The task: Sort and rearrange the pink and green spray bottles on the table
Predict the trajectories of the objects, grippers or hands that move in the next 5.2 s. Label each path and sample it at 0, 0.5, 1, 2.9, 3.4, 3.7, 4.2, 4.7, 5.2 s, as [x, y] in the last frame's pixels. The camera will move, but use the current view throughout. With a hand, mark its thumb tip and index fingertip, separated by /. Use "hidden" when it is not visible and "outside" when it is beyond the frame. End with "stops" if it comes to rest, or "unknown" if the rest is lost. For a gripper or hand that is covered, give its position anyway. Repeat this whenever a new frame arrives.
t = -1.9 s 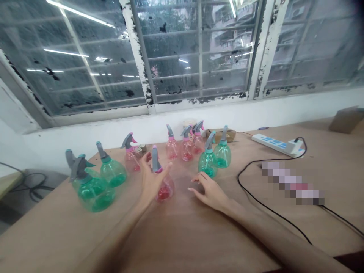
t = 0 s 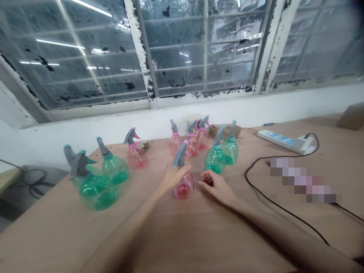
green spray bottle: [214, 157] [216, 154] [219, 150] stops
left hand: [187, 165]/[187, 162] [187, 164]/[185, 164] [187, 165]/[186, 165] [191, 161]/[187, 162] [196, 166]/[191, 155] [197, 166]/[194, 153] [195, 164]/[191, 166] [198, 166]/[196, 154] [198, 166]/[195, 159]
right hand: [200, 181]/[201, 178] [204, 176]/[205, 171] [209, 171]/[211, 166] [205, 177]/[205, 173] [204, 178]/[205, 174] [202, 182]/[201, 175] [199, 186]/[198, 175] stops

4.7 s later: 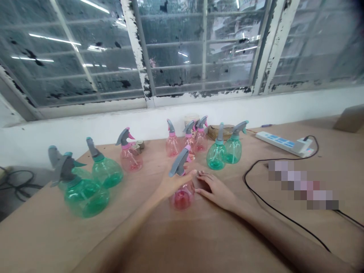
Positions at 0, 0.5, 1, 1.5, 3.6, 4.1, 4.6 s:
pink spray bottle: [181, 187] [181, 188] [182, 188] hidden [200, 162] [197, 156] [198, 157]
pink spray bottle: [130, 154] [130, 154] [130, 154] [130, 154] [130, 155] [141, 163] [153, 171]
right hand: [197, 191]/[196, 178] [197, 191]/[197, 179] [197, 191]/[196, 178] [197, 191]/[196, 179] [195, 174]/[205, 159] [198, 170]/[207, 157] [196, 172]/[211, 156]

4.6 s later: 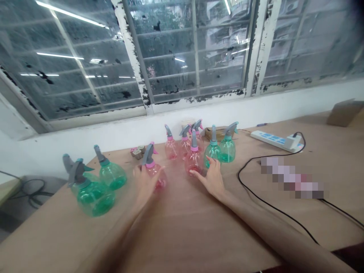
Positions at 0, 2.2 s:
pink spray bottle: [154, 172] [163, 183]
left hand: [160, 168]/[150, 165] [167, 166]/[166, 168]
right hand: [192, 172]/[206, 156] [186, 193]/[187, 186]

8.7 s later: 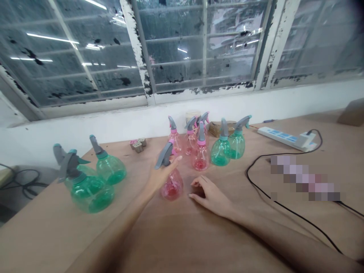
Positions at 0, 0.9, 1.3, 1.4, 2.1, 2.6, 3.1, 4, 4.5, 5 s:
pink spray bottle: [171, 180] [192, 166] [185, 167] [184, 167] [185, 159] [189, 155] [192, 150] [209, 147] [208, 150] [208, 150]
pink spray bottle: [174, 139] [174, 139] [174, 139] [174, 139] [154, 153] [142, 182] [142, 181] [138, 187] [137, 191] [145, 185]
left hand: [181, 156]/[177, 155] [193, 150]/[184, 140] [168, 145]/[163, 144] [172, 143]/[163, 139] [160, 150]/[155, 148] [156, 161]/[155, 170] [156, 164]/[156, 166] [154, 163]/[150, 156] [155, 161]/[143, 154] [153, 160]/[153, 150]
right hand: [193, 195]/[193, 189] [185, 183]/[196, 163] [177, 183]/[194, 162] [176, 182]/[193, 161] [175, 173]/[195, 155] [184, 167]/[198, 155] [184, 160]/[204, 149] [200, 155]/[221, 146] [195, 179]/[201, 164] [195, 181]/[196, 174]

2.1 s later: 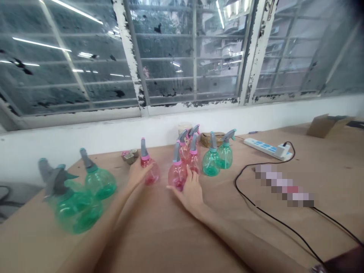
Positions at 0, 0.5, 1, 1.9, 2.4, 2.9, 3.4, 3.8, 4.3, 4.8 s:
pink spray bottle: [178, 171] [182, 167] [185, 162] [201, 159] [200, 162] stops
pink spray bottle: [148, 168] [138, 199] [137, 198] [134, 204] [133, 209] [141, 201] [142, 199] [143, 200] [142, 201] [150, 196]
left hand: [153, 163]/[149, 161] [150, 175]/[148, 184] [150, 177]/[149, 179] [148, 176]/[144, 170] [149, 175]/[137, 167] [147, 174]/[147, 163] [149, 173]/[150, 164] [151, 171]/[151, 168] [150, 173]/[150, 161] [157, 171]/[158, 160]
right hand: [169, 185]/[188, 167] [178, 179]/[191, 166] [178, 172]/[196, 160] [192, 167]/[212, 157] [188, 191]/[194, 176] [188, 194]/[189, 186] [186, 197]/[186, 191] stops

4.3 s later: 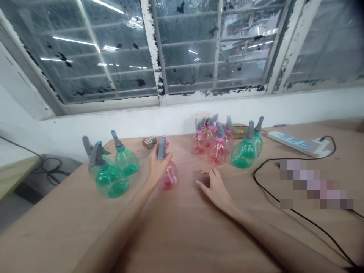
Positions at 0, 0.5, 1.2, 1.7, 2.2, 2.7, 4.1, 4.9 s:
pink spray bottle: [167, 171] [174, 169] [180, 167] stops
left hand: [169, 154]/[169, 144] [175, 153]/[176, 143] [184, 150]/[186, 146] [187, 149]/[187, 138] [187, 149]/[188, 143] [187, 147]/[186, 149] [189, 147]/[186, 142] [189, 146]/[187, 141]

